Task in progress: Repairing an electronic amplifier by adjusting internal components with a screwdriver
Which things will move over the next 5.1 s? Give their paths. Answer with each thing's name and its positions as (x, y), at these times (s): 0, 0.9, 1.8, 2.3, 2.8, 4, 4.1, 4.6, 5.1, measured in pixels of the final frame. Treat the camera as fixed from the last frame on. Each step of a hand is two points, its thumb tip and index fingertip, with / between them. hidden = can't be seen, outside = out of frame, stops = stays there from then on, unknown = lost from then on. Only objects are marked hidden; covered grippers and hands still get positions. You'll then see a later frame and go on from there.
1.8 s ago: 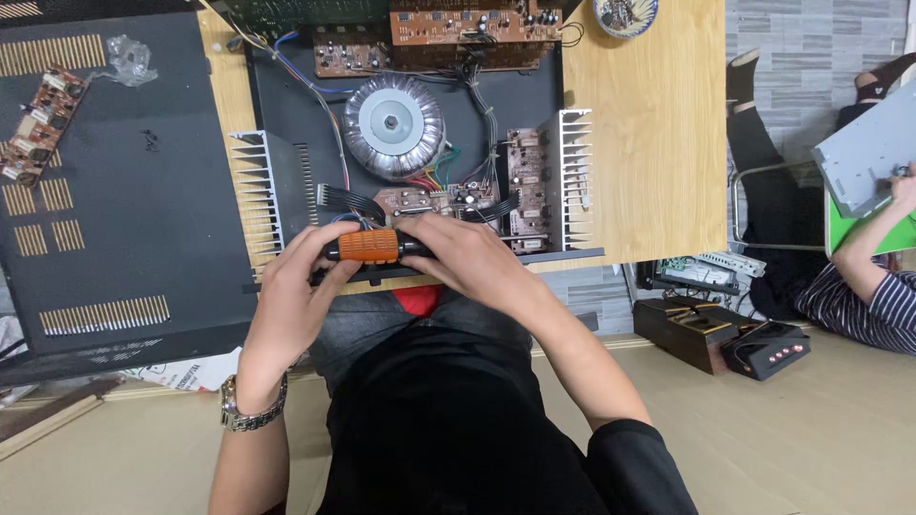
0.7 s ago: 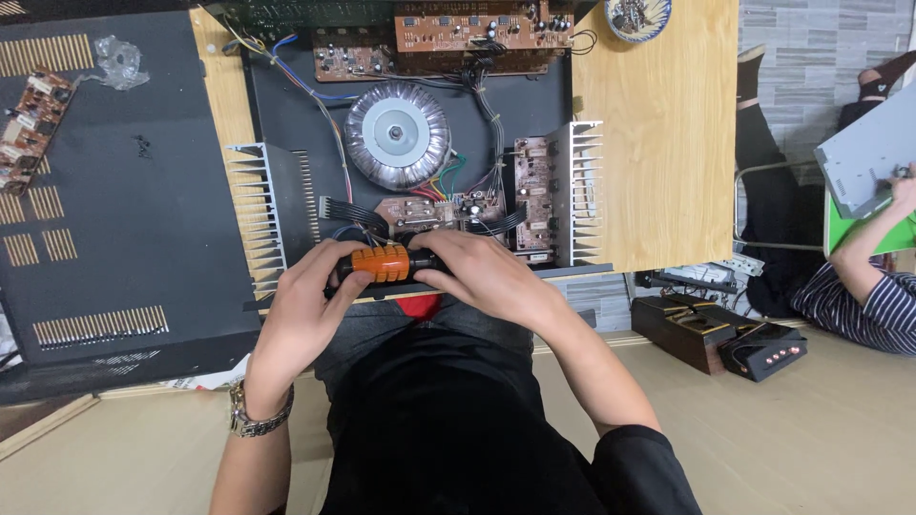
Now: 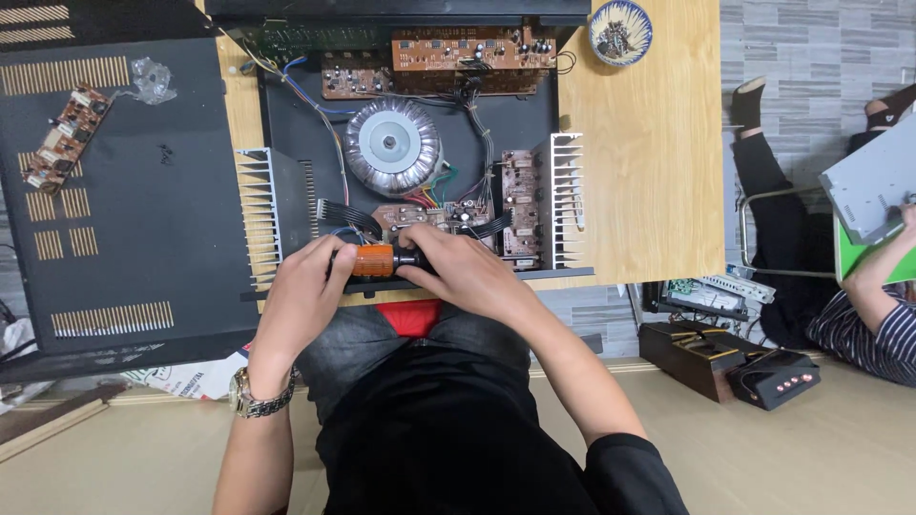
left hand: (350, 243)/(355, 262) (366, 280)/(353, 239) (353, 269)/(360, 253) (344, 274)/(351, 247) (347, 270)/(352, 249) (346, 276)/(348, 249) (356, 276)/(350, 245) (350, 282)/(355, 241) (355, 286)/(355, 238)
right hand: (407, 275)/(404, 248) (403, 273)/(406, 249) (391, 289)/(397, 257) (395, 292)/(395, 249) (392, 288)/(400, 255) (400, 275)/(403, 240) (405, 262)/(401, 239) (397, 280)/(398, 241) (402, 285)/(409, 243)

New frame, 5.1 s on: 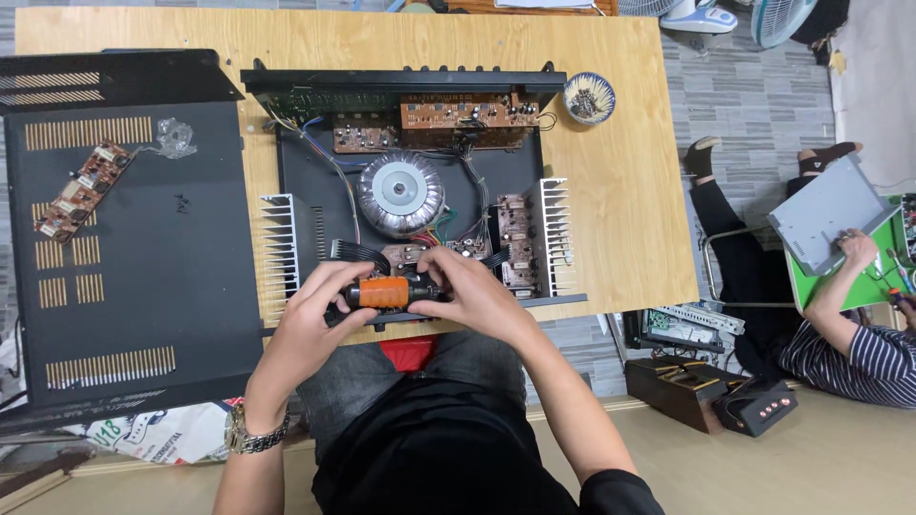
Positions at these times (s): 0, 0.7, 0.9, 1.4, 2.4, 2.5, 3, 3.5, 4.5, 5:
right hand: (415, 312)/(421, 273) (419, 289)/(420, 267) (412, 317)/(415, 279) (412, 308)/(417, 270) (411, 316)/(412, 271) (415, 311)/(412, 270) (416, 306)/(411, 270) (415, 298)/(409, 263) (412, 318)/(409, 270) (417, 294)/(410, 265)

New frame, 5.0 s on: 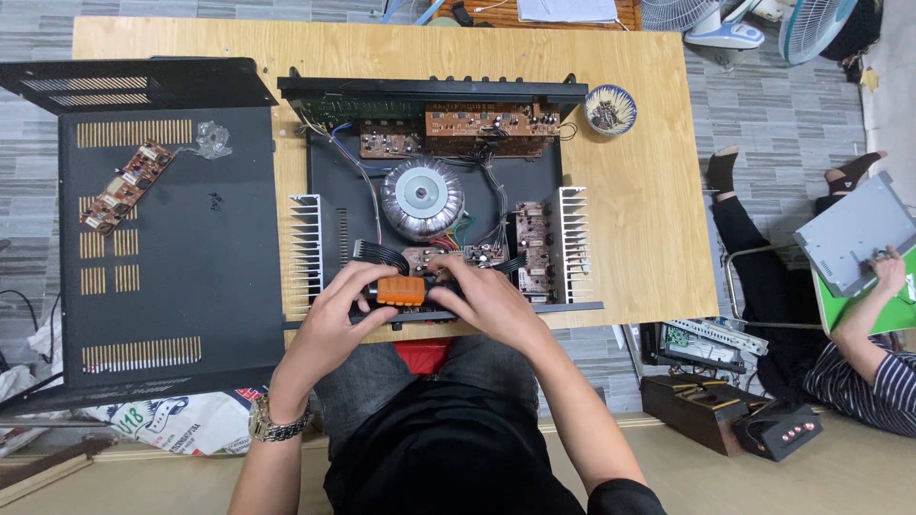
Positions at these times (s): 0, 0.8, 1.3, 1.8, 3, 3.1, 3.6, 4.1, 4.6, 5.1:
orange and black screwdriver: (415, 290) (415, 292) (415, 292) (416, 293) (670, 261) (682, 265) (621, 244) (618, 237) stops
left hand: (395, 310)/(397, 271) (393, 312)/(399, 278) (397, 310)/(399, 276) (397, 307)/(395, 279) (518, 296)/(535, 295) (537, 297)/(540, 295) (556, 302)/(543, 295) (556, 303)/(548, 286) (561, 295)/(554, 287) (560, 295)/(557, 280)
right hand: (434, 295)/(428, 266) (433, 294)/(426, 264) (426, 306)/(425, 263) (428, 315)/(422, 262) (694, 265)/(678, 228) (725, 274)/(669, 237) (649, 241)/(598, 240) (646, 229)/(600, 226) (636, 226)/(602, 234) (635, 229)/(598, 235)

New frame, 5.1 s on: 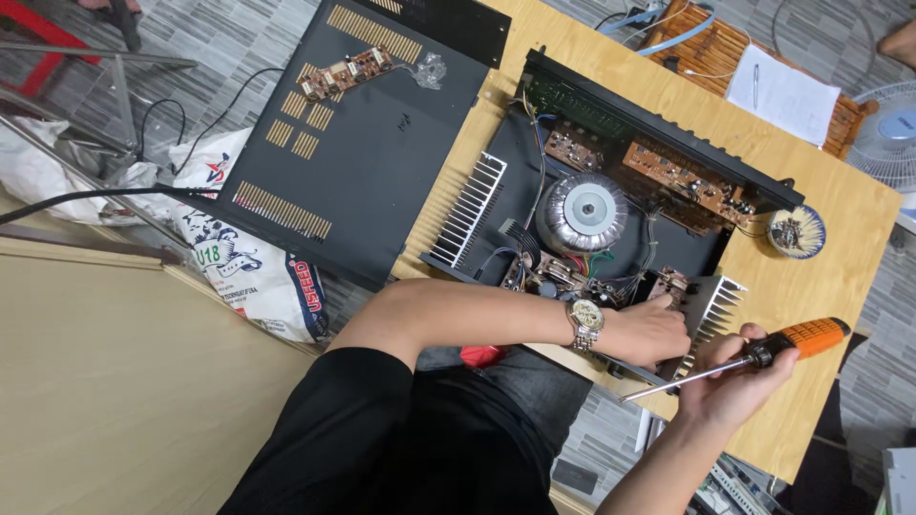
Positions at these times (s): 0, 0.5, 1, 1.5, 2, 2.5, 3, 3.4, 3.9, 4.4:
orange and black screwdriver: (766, 351) (764, 351) (761, 349) (758, 345) (756, 346) (760, 344) (765, 342) (762, 343) (784, 344) (770, 336)
left hand: (652, 369)/(657, 354) (653, 372)/(655, 356) (655, 365)/(652, 357) (655, 362)/(654, 355) (648, 366)/(648, 350) (624, 282)/(611, 288) (402, 96)/(398, 102) (401, 111)/(393, 110) (408, 129)/(393, 124) (404, 131)/(409, 108)
right hand: (796, 354)/(745, 338) (795, 354)/(749, 335) (792, 348)/(745, 333) (782, 345)/(742, 326) (783, 352)/(734, 323) (782, 346)/(734, 322) (794, 344)/(750, 329) (788, 345)/(743, 326) (810, 340)/(761, 334) (786, 334)/(739, 333)

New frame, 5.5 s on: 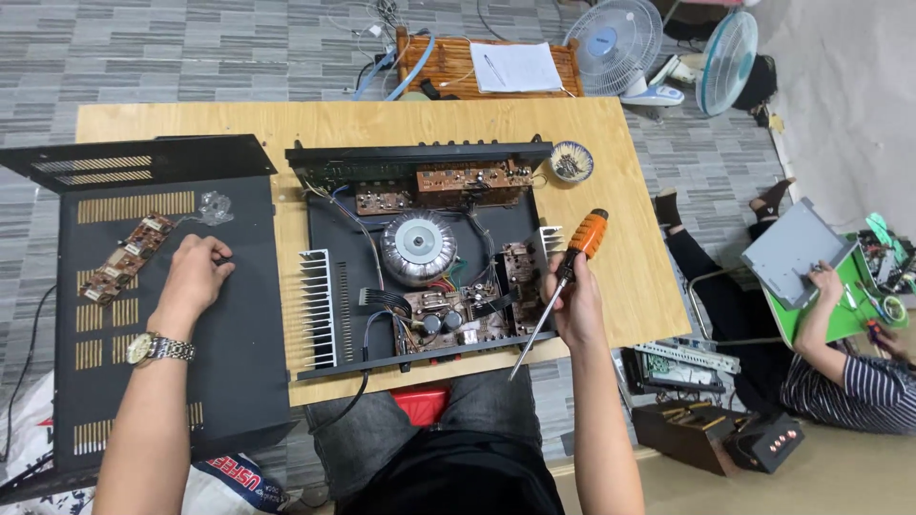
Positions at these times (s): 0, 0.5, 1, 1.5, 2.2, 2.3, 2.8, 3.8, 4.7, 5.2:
orange and black screwdriver: (570, 263) (570, 264) (568, 266) (570, 265) (567, 263) (565, 265) (569, 265) (438, 296) (422, 317) (425, 321)
left hand: (231, 263)/(228, 258) (228, 266)/(223, 261) (223, 277)/(226, 263) (223, 272)/(225, 266) (208, 258)/(202, 256) (232, 283)/(218, 253) (245, 280)/(228, 261) (323, 271)/(342, 278) (392, 338)/(397, 306) (395, 342)/(399, 312)
right hand: (581, 254)/(553, 269) (583, 254)/(551, 265) (579, 256)/(551, 269) (580, 256)/(552, 271) (582, 255)/(554, 269) (579, 256)/(552, 269) (583, 259)/(555, 272) (451, 314)/(446, 268) (435, 331)/(429, 306) (438, 334)/(433, 311)

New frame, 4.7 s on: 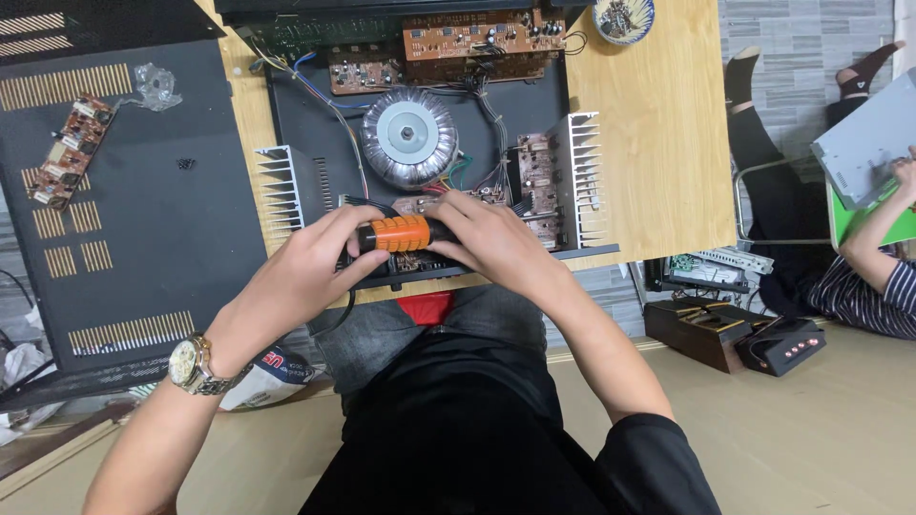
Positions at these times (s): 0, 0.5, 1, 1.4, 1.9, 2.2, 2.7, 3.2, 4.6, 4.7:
left hand: (379, 257)/(383, 219) (382, 262)/(386, 226) (380, 263)/(384, 227) (381, 260)/(386, 227) (384, 244)/(384, 251) (385, 235)/(384, 259) (392, 266)/(392, 232) (390, 260)/(389, 218) (378, 259)/(380, 230) (378, 252)/(378, 239)
right hand: (432, 248)/(424, 217) (436, 251)/(430, 223) (434, 252)/(431, 224) (431, 252)/(428, 224) (430, 253)/(436, 224) (434, 257)/(440, 223) (437, 259)/(442, 221) (435, 250)/(444, 222) (438, 247)/(435, 214) (431, 260)/(434, 215)

